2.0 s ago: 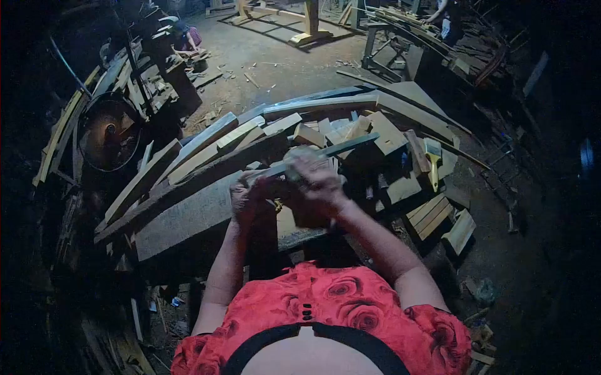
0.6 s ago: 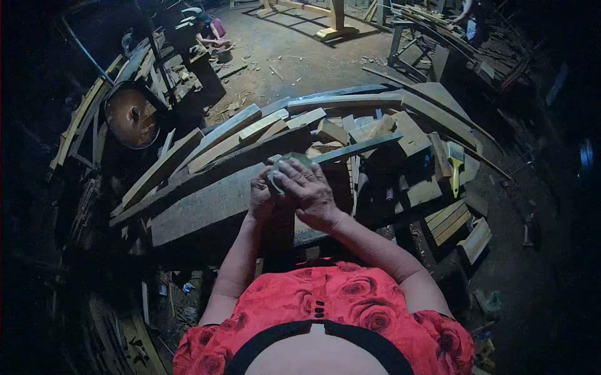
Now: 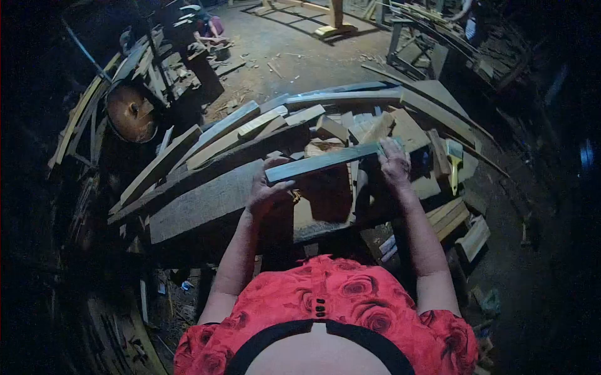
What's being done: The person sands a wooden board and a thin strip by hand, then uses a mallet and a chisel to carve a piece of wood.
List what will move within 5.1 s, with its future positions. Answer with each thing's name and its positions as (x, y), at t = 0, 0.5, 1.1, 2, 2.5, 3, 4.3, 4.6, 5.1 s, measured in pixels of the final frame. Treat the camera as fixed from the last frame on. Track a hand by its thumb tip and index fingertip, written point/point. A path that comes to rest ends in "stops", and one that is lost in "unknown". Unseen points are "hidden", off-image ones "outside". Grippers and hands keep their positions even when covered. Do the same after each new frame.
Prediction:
round sandpaper disc: (391, 148) (310, 165) (288, 175) (312, 168) (386, 151) (388, 149) (409, 161) (368, 162) (416, 158)
left hand: (293, 181)/(286, 163) (287, 180)/(284, 166) (282, 176)/(280, 164) (280, 171)/(277, 157) (280, 180)/(281, 166) (282, 180)/(283, 164) stops
right hand: (379, 153)/(381, 142) (309, 183)/(304, 166) (284, 197)/(283, 177) (311, 184)/(309, 166) (380, 152)/(381, 140) (378, 152)/(378, 145) (403, 159)/(408, 151) (357, 170)/(357, 157) (411, 154)/(414, 148)

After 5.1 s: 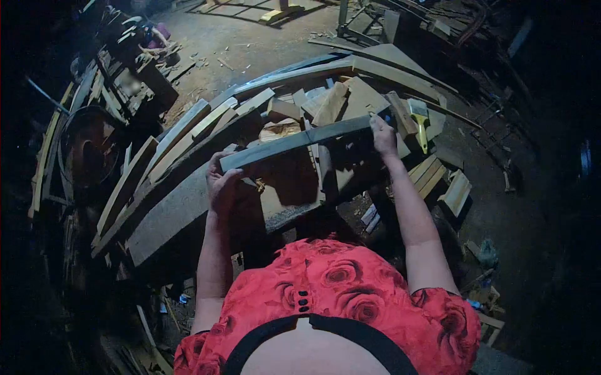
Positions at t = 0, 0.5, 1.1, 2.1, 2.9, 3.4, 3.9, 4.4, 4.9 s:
gray-green wooden board: (299, 141) (312, 127) (342, 84) (376, 81) stops
round sandpaper disc: (377, 123) (389, 138) (385, 131) (387, 129) (408, 64) (390, 63) (396, 46) (345, 69) (351, 86)
long thin wooden strip: (389, 60) (389, 60) (389, 60) (389, 60) (389, 60) (389, 60) (390, 41) (322, 88) (254, 144)
left hand: (239, 169)/(233, 156) (246, 156)/(248, 163) (265, 85)/(274, 90) (351, 74)/(341, 69) (372, 118)/(359, 93) (369, 116)/(357, 93) (370, 117)/(357, 93) (257, 100)/(261, 83) (164, 189)/(169, 178)
right hand: (371, 119)/(373, 113) (402, 129)/(396, 130) (387, 129)/(392, 130) (387, 124)/(392, 128) (412, 51)/(412, 42) (391, 63)/(390, 58) (397, 47)/(395, 43) (347, 81)/(345, 77) (282, 149)/(268, 118)

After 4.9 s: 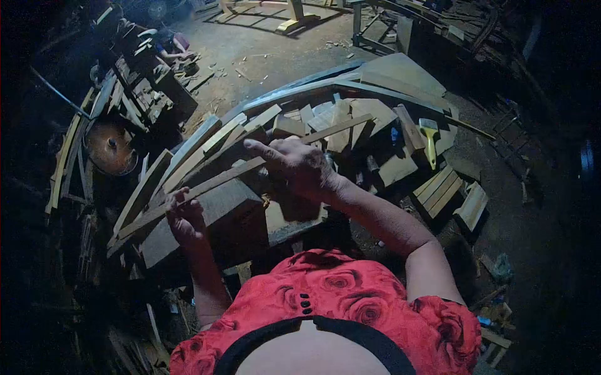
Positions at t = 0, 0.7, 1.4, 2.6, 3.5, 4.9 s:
round sandpaper disc: (351, 102) (360, 119) (295, 148) (363, 118) (167, 231) (344, 131)
long thin wooden strip: (252, 165) (244, 181) (249, 183) (245, 177) (235, 180) (245, 176)
left hand: (171, 203)/(176, 193) (195, 211)/(193, 205) (200, 215)/(194, 209) (171, 228)/(174, 215) (179, 242)/(180, 235) (176, 231)/(183, 215)
right hand: (274, 172)/(259, 143) (356, 124)/(351, 114) (294, 162)/(291, 149) (355, 118)/(358, 109) (172, 239)/(163, 225) (335, 133)/(336, 125)

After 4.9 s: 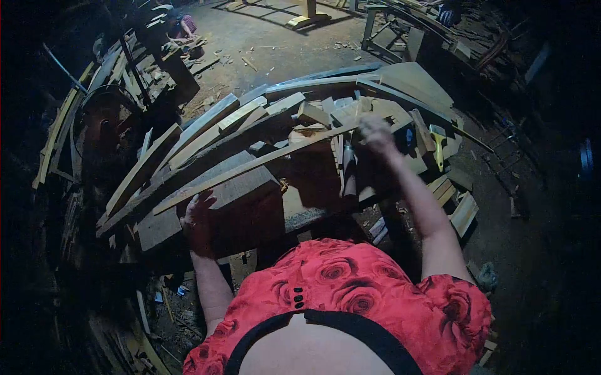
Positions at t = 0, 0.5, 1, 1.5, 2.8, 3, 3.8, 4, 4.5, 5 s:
round sandpaper disc: (369, 126) (359, 112) (362, 116) (271, 150) (328, 127) (235, 165) (172, 197) (250, 156) (268, 150) (370, 107)
long thin wooden strip: (268, 157) (274, 152) (271, 154) (268, 154) (256, 160) (252, 164) (242, 167) (255, 161) (275, 151) (271, 147)
left hand: (190, 208)/(198, 192) (197, 192)/(194, 186) (186, 192)/(189, 189) (186, 184)/(189, 178) (182, 193)/(193, 184) (167, 197)/(193, 188) (160, 208)/(184, 189) (184, 199)/(203, 188) (182, 194)/(198, 186) (171, 183)/(190, 183)
right hand: (361, 126)/(361, 118) (354, 121)/(355, 118) (354, 120)/(353, 112) (275, 176)/(261, 162) (318, 133)/(318, 121) (236, 191)/(222, 173) (182, 214)/(167, 208) (256, 174)/(244, 165) (267, 174)/(254, 156) (363, 108)/(364, 102)

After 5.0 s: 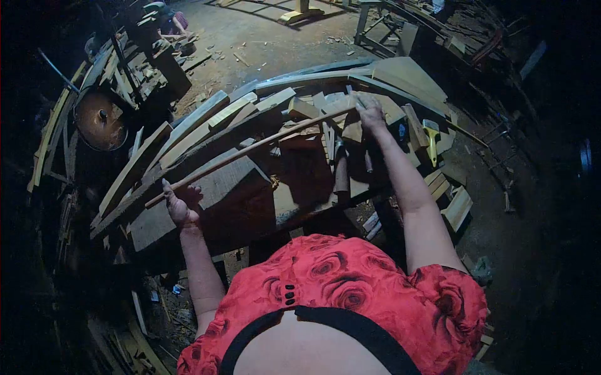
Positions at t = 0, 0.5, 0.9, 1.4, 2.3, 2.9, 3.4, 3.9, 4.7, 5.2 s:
round sandpaper disc: (362, 102) (282, 136) (340, 108) (316, 128) (400, 65) (397, 74) (403, 70) (370, 93) (367, 115) (362, 129)
long thin wooden strip: (261, 143) (262, 144) (273, 144) (314, 135) (396, 48) (393, 72) (383, 72) stops
left hand: (161, 183)/(180, 182) (162, 183)/(181, 183) (171, 188)/(184, 186) (213, 155)/(217, 151) (266, 160)/(248, 141) (266, 160)/(250, 141) (262, 161)/(243, 145) (257, 167)/(243, 153) (212, 171)/(213, 162) (180, 191)/(166, 187)
right hand: (354, 103)/(355, 97) (281, 160)/(271, 142) (345, 103)/(340, 103) (313, 144)/(315, 141) (394, 52)/(396, 54) (389, 65)/(390, 67) (397, 58)/(400, 61) (371, 77)/(366, 78) (372, 108)/(372, 108) (367, 124)/(371, 119)

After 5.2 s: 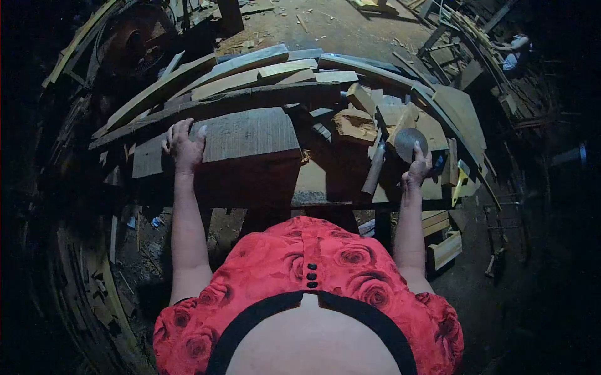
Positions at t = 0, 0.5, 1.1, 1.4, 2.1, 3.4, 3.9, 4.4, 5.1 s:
round sandpaper disc: (410, 144) (410, 144) (411, 145) (417, 146) (456, 140) stops
large wooden-handled chisel: (377, 159) (377, 159) (377, 159) (377, 159) (377, 159) (377, 159) (377, 159) (393, 166) (396, 174)
left hand: (205, 130)/(191, 121) (203, 131)/(192, 123) (162, 113)/(138, 117) (164, 112)/(146, 112) (166, 111)/(149, 109) (166, 111)/(149, 108) (174, 111)/(153, 107) stops
right hand: (418, 142)/(422, 140) (417, 144)/(421, 144) (416, 142)/(419, 140) (430, 145)/(430, 142) (466, 141)/(466, 140) (395, 143)/(401, 141) (363, 180)/(376, 159) (400, 180)/(401, 164) (410, 201)/(409, 179)

